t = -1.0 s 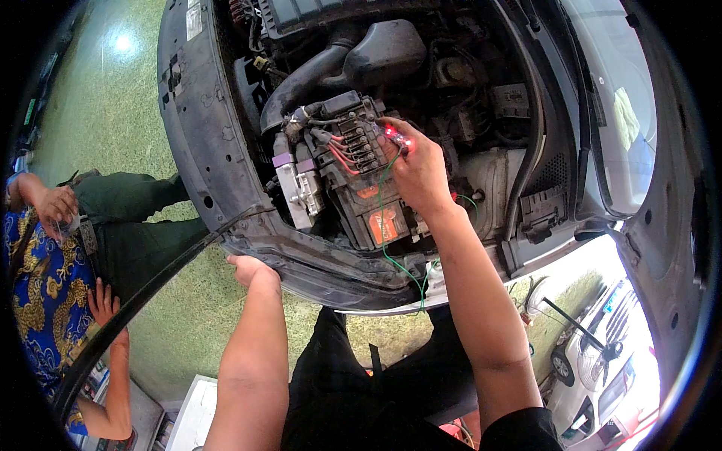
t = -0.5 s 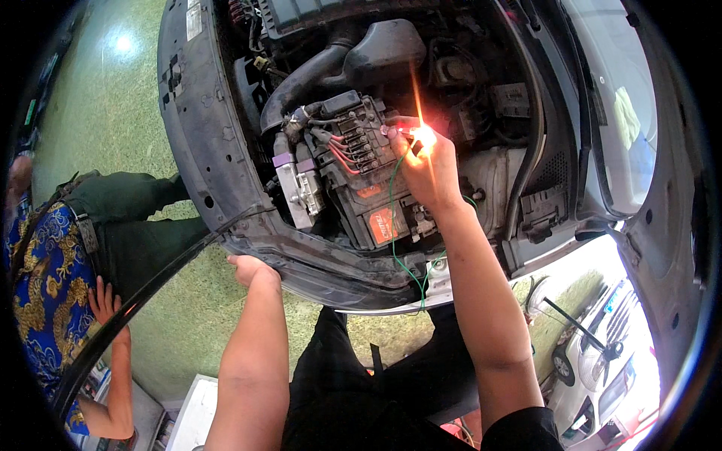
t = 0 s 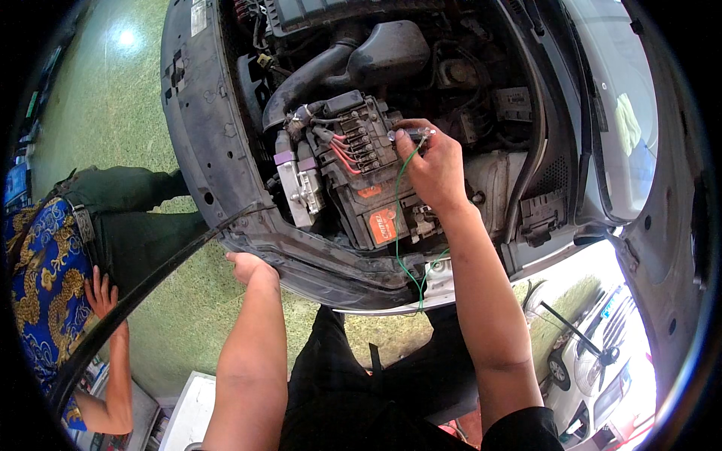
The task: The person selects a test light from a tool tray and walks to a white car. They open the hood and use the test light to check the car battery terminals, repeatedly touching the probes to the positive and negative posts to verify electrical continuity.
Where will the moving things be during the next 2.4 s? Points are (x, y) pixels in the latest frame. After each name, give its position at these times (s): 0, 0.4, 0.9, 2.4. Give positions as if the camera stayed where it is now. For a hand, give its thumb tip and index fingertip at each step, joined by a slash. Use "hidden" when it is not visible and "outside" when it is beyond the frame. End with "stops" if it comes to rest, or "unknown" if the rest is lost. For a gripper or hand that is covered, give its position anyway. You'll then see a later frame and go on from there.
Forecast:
right hand: (399, 134)/(399, 127) (400, 135)/(400, 128) (399, 139)/(400, 132) (399, 147)/(403, 145)

